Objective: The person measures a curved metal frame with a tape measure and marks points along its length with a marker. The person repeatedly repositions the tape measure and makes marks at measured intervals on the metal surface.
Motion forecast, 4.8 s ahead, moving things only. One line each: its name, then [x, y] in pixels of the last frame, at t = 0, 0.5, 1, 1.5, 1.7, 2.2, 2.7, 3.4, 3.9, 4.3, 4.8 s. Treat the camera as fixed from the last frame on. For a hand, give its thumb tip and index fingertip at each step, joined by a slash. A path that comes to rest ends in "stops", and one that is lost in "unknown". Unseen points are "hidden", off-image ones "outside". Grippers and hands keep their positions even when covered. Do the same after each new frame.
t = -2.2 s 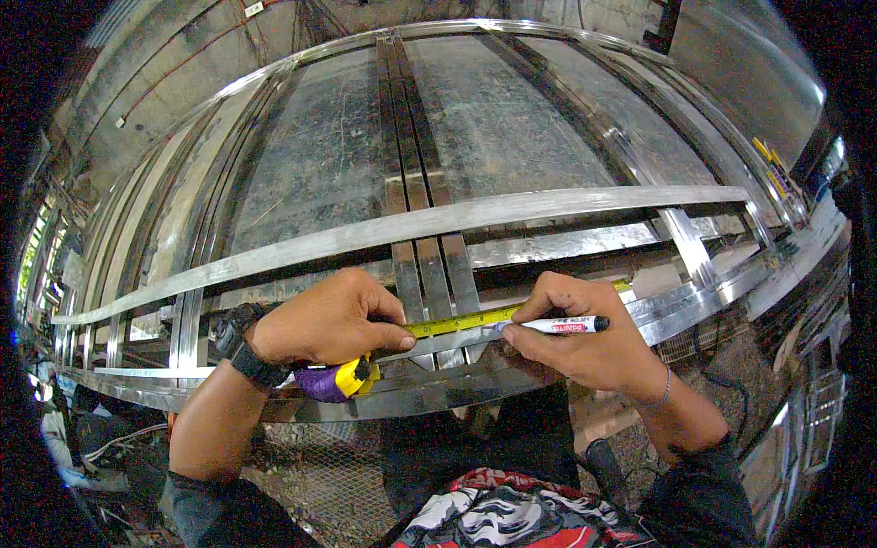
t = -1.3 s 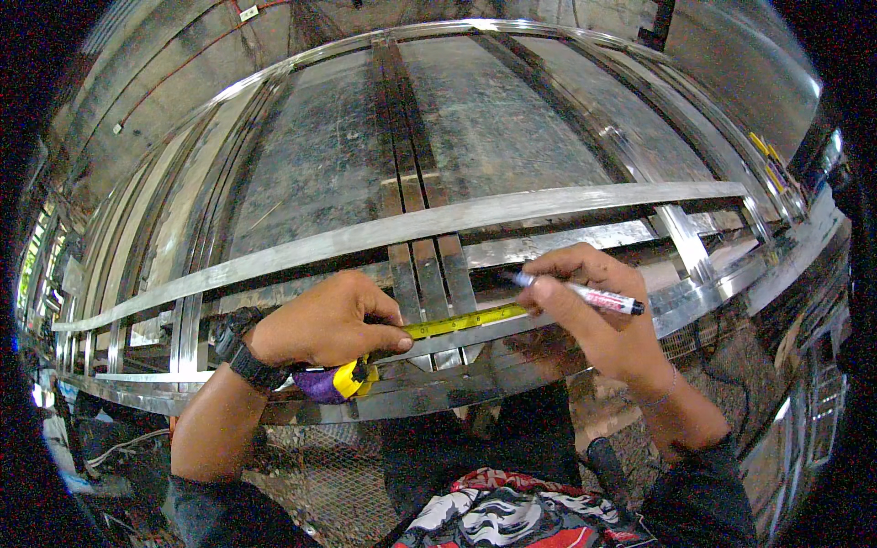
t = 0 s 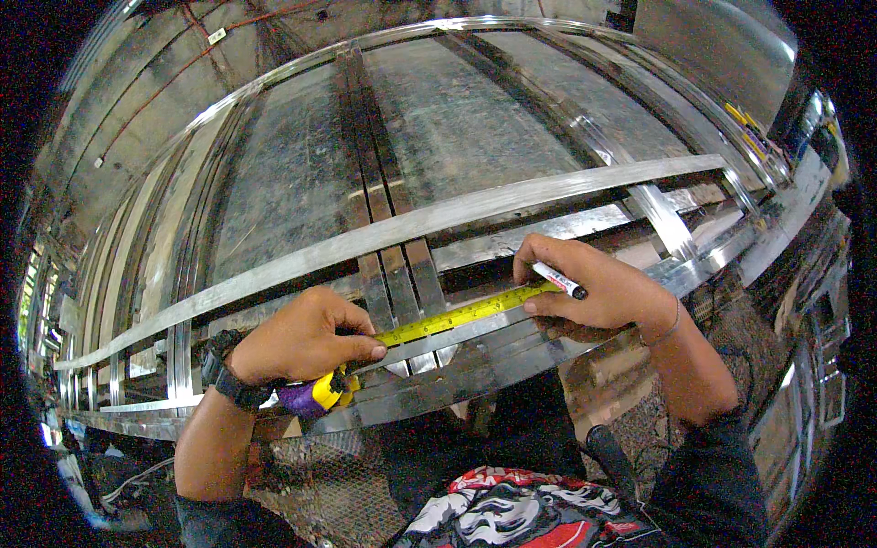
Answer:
yellow and purple tape measure: [321, 395] [333, 387] [334, 388] [335, 389] [335, 391] [336, 391] [336, 395] stops
white marker with black end: [558, 279] [566, 264] [572, 263] [570, 266] [570, 269] [562, 274] [557, 288] [556, 290] [560, 288] [561, 290] [564, 283]
right hand: [531, 313]/[523, 276] [540, 303]/[535, 266] [543, 284]/[539, 258] [548, 282]/[545, 261] [549, 286]/[546, 264] [550, 290]/[544, 266] [552, 296]/[544, 272] [554, 294]/[540, 270] [549, 285]/[540, 268] [551, 287]/[542, 270] [557, 282]/[545, 263]

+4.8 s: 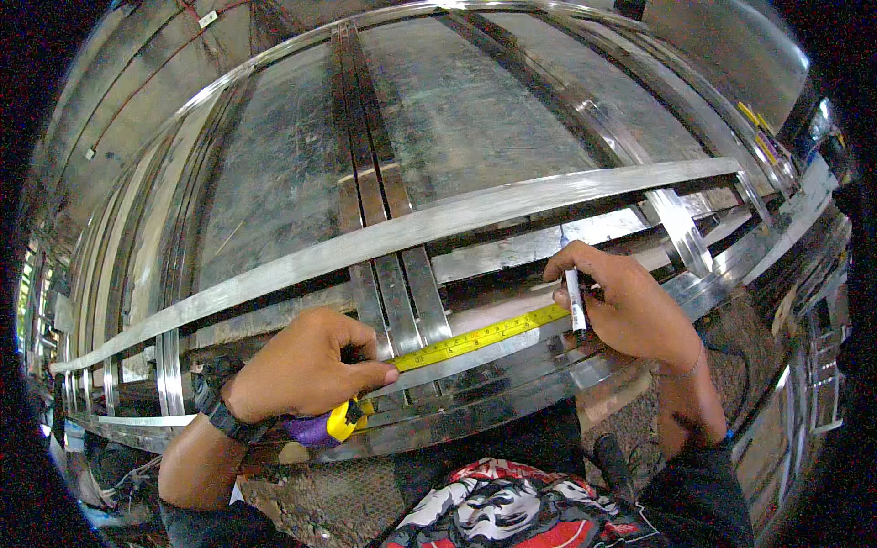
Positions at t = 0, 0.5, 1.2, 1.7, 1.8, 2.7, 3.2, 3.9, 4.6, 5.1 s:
yellow and purple tape measure: [333, 422] [333, 424] [334, 440] [338, 429] [344, 431] [298, 407] [296, 399] [319, 393] [305, 414] [303, 414]
white marker with black end: [574, 297] [580, 282] [572, 314] [573, 306] [574, 303] [587, 299] [581, 305] [557, 284] [562, 285] [568, 290]
narrow flat metal strip: [421, 377] [419, 379] [439, 380] [441, 376] [432, 378] [397, 403] [418, 393] [417, 360] [461, 348] [468, 348]
left hand: [388, 376]/[361, 378] [392, 380]/[364, 381] [420, 385]/[400, 359] [423, 375]/[401, 355] [417, 380]/[401, 353] [316, 433]/[321, 382] [324, 410]/[315, 391] [338, 395]/[328, 362] [445, 347]/[436, 323] [440, 347]/[436, 328]
right hand: [567, 296]/[555, 275] [563, 286]/[561, 268] [563, 313]/[545, 292] [557, 312]/[553, 287] [562, 308]/[551, 281] [565, 310]/[562, 286] [559, 313]/[557, 290] [547, 304]/[545, 273] [550, 301]/[548, 270] [557, 295]/[555, 270]

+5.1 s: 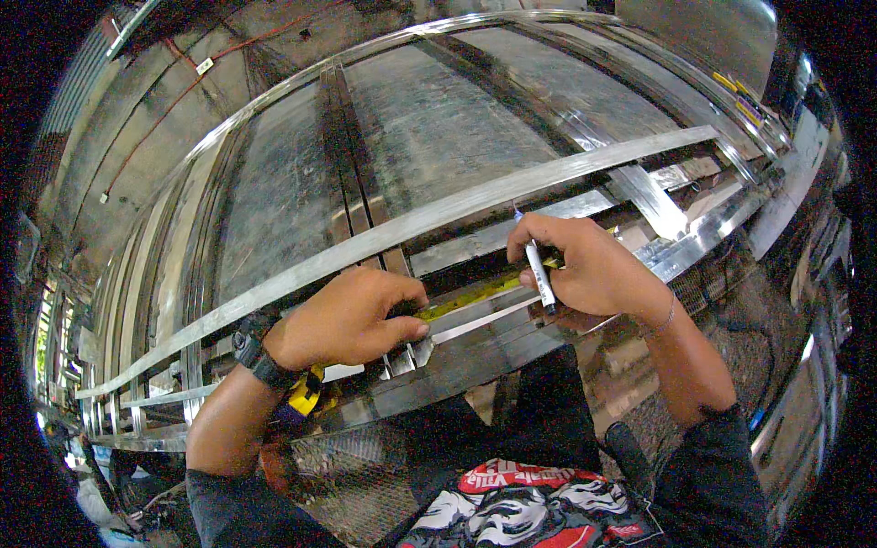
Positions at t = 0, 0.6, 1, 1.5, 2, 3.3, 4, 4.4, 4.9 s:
yellow and purple tape measure: [304, 393] [302, 395] [303, 389] [304, 389] [317, 363] [314, 343] [312, 342] [313, 349] [302, 352]
white marker with black end: [537, 270] [602, 222] [570, 214] [531, 256] [537, 257] [534, 269] [538, 268] [540, 265] [547, 265]
narrow flat metal strip: [437, 323] [389, 330] stops
left hand: [423, 331]/[419, 316] [421, 327]/[416, 319] [413, 307]/[404, 297] [417, 322]/[408, 303] [352, 381]/[328, 327] [344, 360]/[336, 322] [344, 359]/[332, 325] [344, 360]/[327, 323] [330, 367]/[313, 352]
right hand: [528, 277]/[521, 253] [582, 231]/[584, 198] [563, 228]/[555, 189] [527, 255]/[517, 239] [534, 260]/[525, 242] [528, 278]/[520, 255] [532, 272]/[524, 253] stops

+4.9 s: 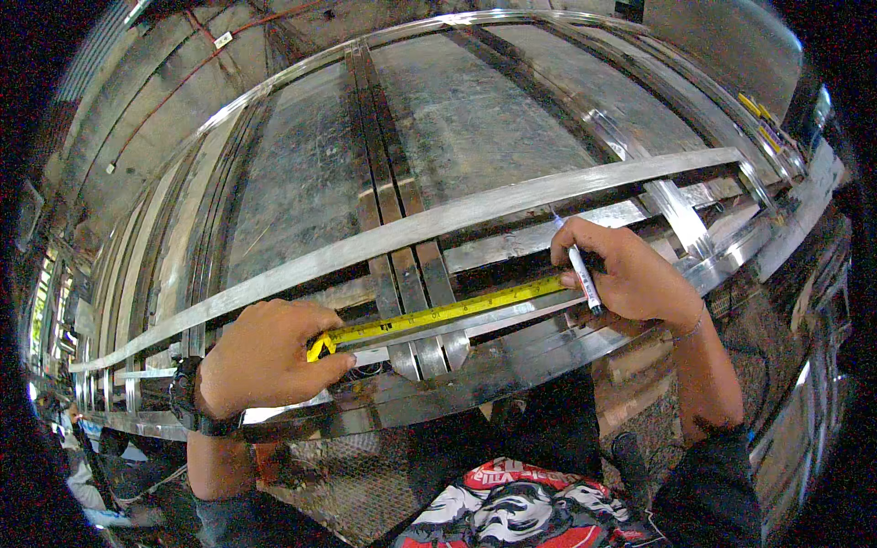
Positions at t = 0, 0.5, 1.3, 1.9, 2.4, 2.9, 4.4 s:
yellow and purple tape measure: [321, 348] [325, 313] [265, 334] [278, 373] [279, 394] [280, 394] [299, 386]
white marker with black end: [581, 273] [593, 252] [627, 248] [617, 254] [628, 271] [545, 280] [545, 269]
left hand: [350, 365]/[330, 346] [344, 318]/[329, 290] [288, 362]/[275, 331] [305, 350]/[291, 350] [319, 357]/[315, 346] [315, 354]/[312, 345] [328, 352]/[315, 343]
right hand: [568, 279]/[561, 257] [578, 262]/[579, 242] [606, 260]/[610, 238] [604, 262]/[601, 243] [618, 276]/[610, 256] [530, 303]/[526, 270] [549, 273]/[522, 254]

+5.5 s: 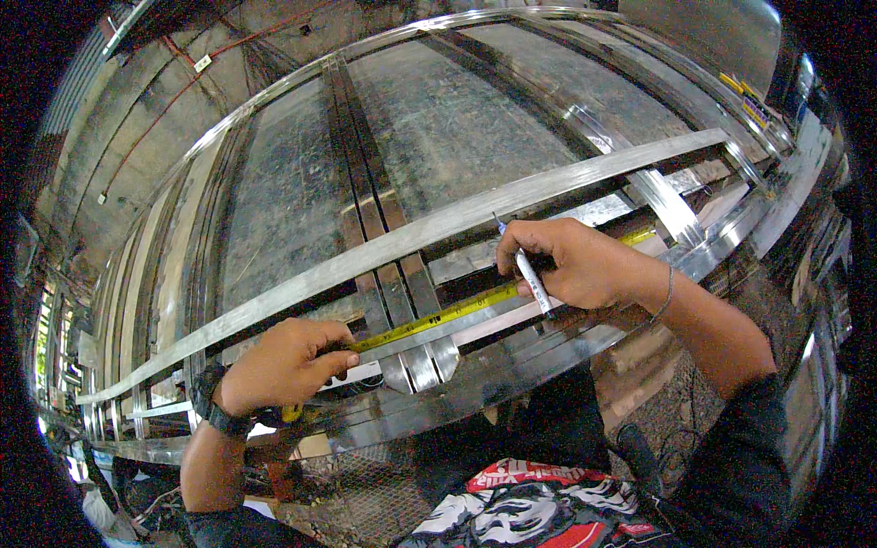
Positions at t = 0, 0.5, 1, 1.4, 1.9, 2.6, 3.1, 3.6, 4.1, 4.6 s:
white marker with black end: [530, 278] [531, 276] [533, 277] [532, 278] [532, 278] [533, 279] [534, 279] [532, 279] [547, 233] [543, 321]
right hand: [521, 292]/[509, 268] [518, 291]/[512, 265] [520, 290]/[514, 266] [520, 293]/[513, 268] [520, 292]/[513, 270] [540, 286]/[515, 269] [520, 292]/[514, 268] [536, 288]/[512, 268] [514, 254]/[512, 236] [513, 340]/[507, 318]

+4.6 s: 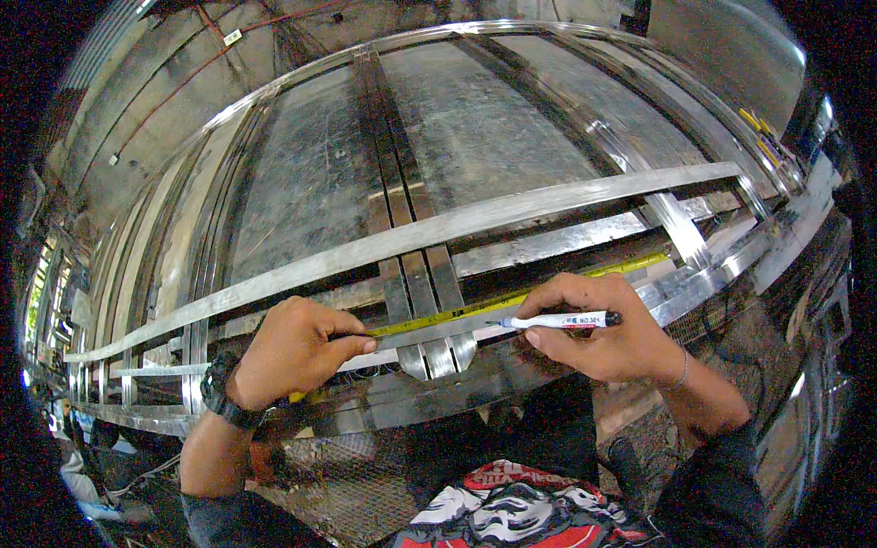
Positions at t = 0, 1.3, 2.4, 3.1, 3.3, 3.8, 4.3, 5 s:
white marker with black end: [562, 321] [553, 321] [554, 294] stops
right hand: [531, 336]/[527, 314] [528, 334]/[518, 312] [535, 305]/[517, 276] [539, 295]/[524, 274] stops

